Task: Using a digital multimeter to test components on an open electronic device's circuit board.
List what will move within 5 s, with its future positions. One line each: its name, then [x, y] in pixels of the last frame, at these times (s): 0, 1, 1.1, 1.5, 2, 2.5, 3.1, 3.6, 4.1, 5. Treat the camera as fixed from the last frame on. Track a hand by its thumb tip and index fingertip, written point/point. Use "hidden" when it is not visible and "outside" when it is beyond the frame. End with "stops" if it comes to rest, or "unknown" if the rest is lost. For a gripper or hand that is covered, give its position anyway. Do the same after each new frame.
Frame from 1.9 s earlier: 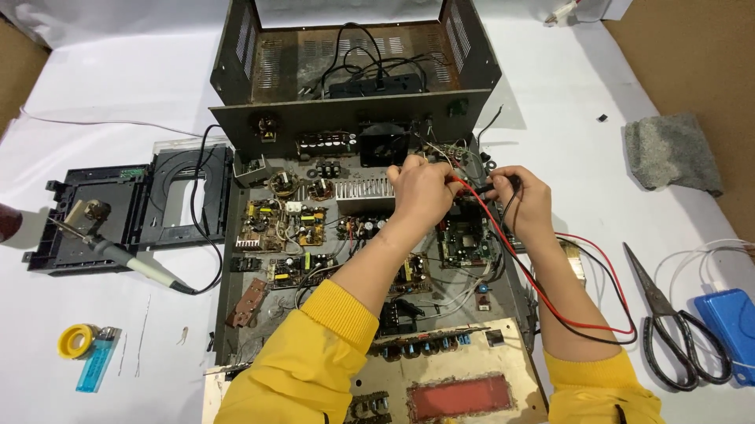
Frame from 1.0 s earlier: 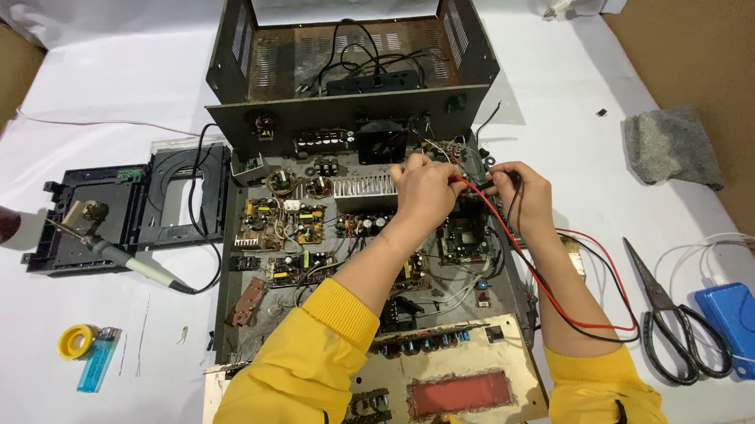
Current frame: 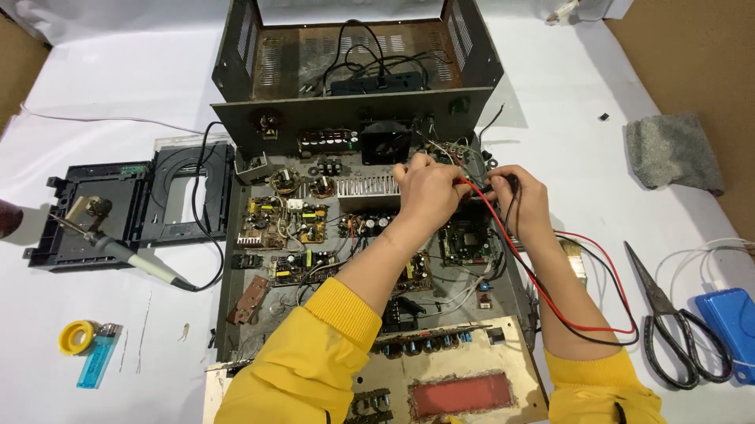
red multimeter probe: [464, 180] [457, 169] [459, 172] [454, 174] [451, 170] [450, 169] [450, 159] [425, 159] [426, 164] [430, 171]
black multimeter probe: [485, 188] [492, 182] [488, 186] [480, 186] [482, 186] [479, 183] [486, 182] [461, 186] [455, 186] [454, 187]
left hand: [466, 187]/[461, 185] [458, 175]/[456, 177] [456, 177]/[454, 179] [453, 179]/[451, 179] [450, 174]/[450, 174] [447, 175]/[448, 174] [445, 161]/[443, 161] [422, 165]/[419, 161] [424, 171]/[421, 165] [423, 174]/[427, 175]
right hand: [493, 176]/[488, 175] [505, 171]/[497, 171] [501, 171]/[495, 172] [494, 177]/[488, 177] [494, 177]/[489, 175] [491, 178]/[486, 176] [497, 172]/[491, 172] [480, 179]/[471, 176] [469, 186]/[462, 181] [467, 189]/[460, 182]

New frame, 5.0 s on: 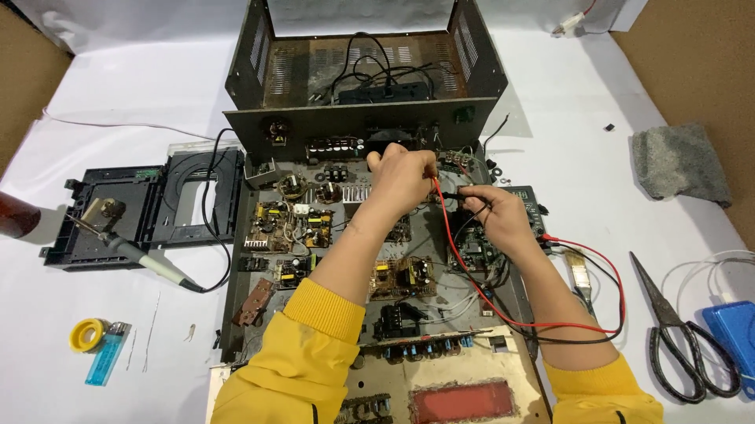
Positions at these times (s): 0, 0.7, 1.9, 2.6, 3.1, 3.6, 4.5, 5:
red multimeter probe: [434, 179] [442, 172] [447, 186] [450, 178] [452, 182] [436, 162] [398, 169] [398, 170]
black multimeter probe: [458, 196] [467, 187] [459, 179] [460, 162] [457, 160] [461, 171] [424, 179] [424, 181]
left hand: [427, 182]/[431, 183] [436, 171]/[431, 174] [444, 183]/[438, 184] [445, 180]/[439, 181] [447, 181]/[442, 183] [426, 164]/[426, 162] [393, 169]/[398, 166] [395, 172]/[397, 166]
right hand: [470, 197]/[463, 190] [481, 187]/[476, 182] [469, 177]/[462, 172] [467, 152]/[463, 151] [457, 154]/[455, 152] [462, 174]/[460, 169] [433, 182]/[426, 176] [432, 185]/[424, 179]

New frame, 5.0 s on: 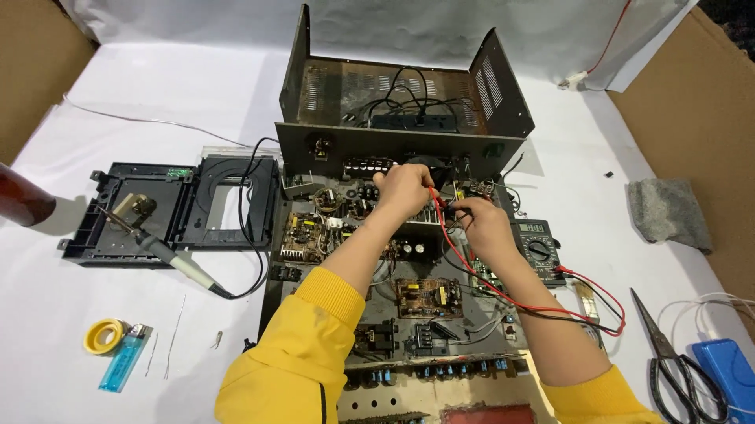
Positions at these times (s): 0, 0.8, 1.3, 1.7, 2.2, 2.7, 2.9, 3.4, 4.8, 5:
red multimeter probe: [432, 193] [442, 184] [419, 227] [431, 234] [431, 239] [424, 237] [423, 237] [420, 234] [412, 229] [409, 229]
black multimeter probe: [454, 206] [464, 203] [473, 256] [458, 245] [451, 244] [449, 243] [449, 242] [448, 243] [445, 241] [439, 240]
left hand: [429, 195]/[431, 190] [438, 185]/[437, 182] [418, 236]/[414, 234] [424, 234]/[422, 231] [428, 238]/[425, 235] [422, 238]/[419, 235] [422, 236]/[419, 236] [418, 236]/[415, 235] [411, 231]/[407, 230] [410, 232]/[405, 229]
right hand: [462, 210]/[454, 204] [463, 208]/[457, 203] [489, 239]/[479, 240] [466, 250]/[463, 241] [462, 245]/[456, 236] [460, 246]/[452, 239] [460, 246]/[452, 240] [462, 247]/[455, 240] [453, 243]/[446, 236] [447, 243]/[441, 235]

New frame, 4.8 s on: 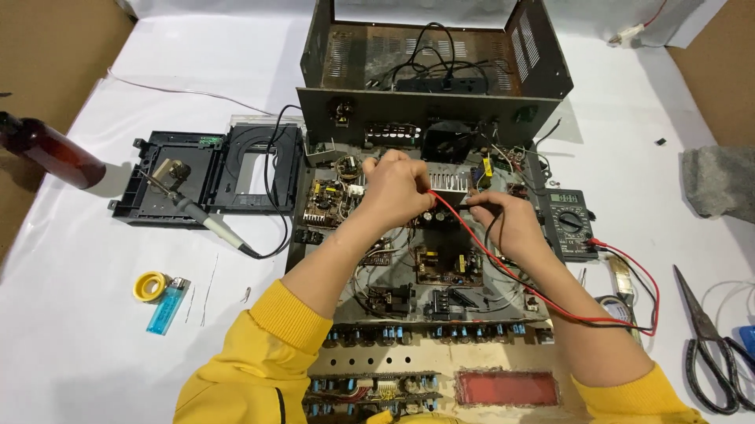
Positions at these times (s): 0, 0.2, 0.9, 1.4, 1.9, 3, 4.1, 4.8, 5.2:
red multimeter probe: [432, 194] [429, 194] [429, 193] [429, 193] [408, 188] [412, 189] [401, 184] stops
black multimeter probe: [466, 207] [460, 207] [451, 205] [450, 204] [454, 204] [451, 205] [444, 204] [432, 202] [432, 203]
left hand: [431, 197]/[426, 195] [430, 197]/[425, 194] [429, 195]/[424, 192] [428, 196]/[424, 193] [407, 188]/[404, 184] [412, 190]/[405, 187] [398, 185]/[395, 181] stops
right hand: [475, 210]/[468, 203] [469, 209]/[463, 202] [460, 213]/[453, 206] [457, 211]/[451, 205] [459, 204]/[453, 196] [455, 206]/[449, 197] [447, 209]/[439, 203] [434, 204]/[424, 201] [435, 205]/[427, 202]

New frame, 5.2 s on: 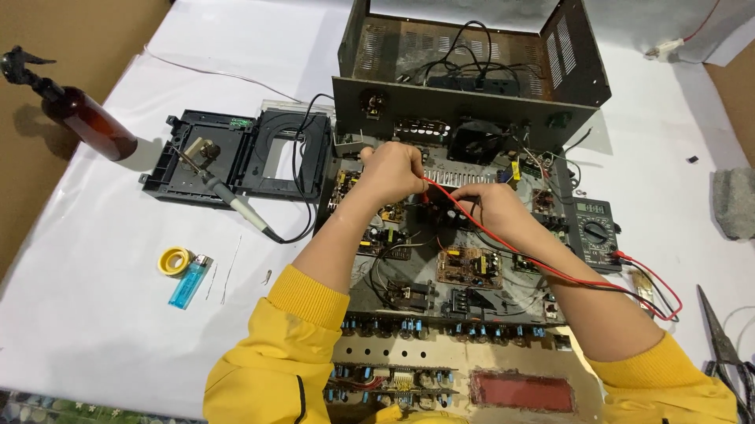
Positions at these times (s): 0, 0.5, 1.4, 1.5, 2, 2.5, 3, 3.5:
right hand: [461, 205]/[453, 202] [456, 207]/[451, 204] [455, 206]/[450, 204] [454, 206]/[448, 205] [463, 209]/[460, 209] [464, 203]/[458, 205] [448, 196]/[442, 195] [445, 201]/[441, 201]

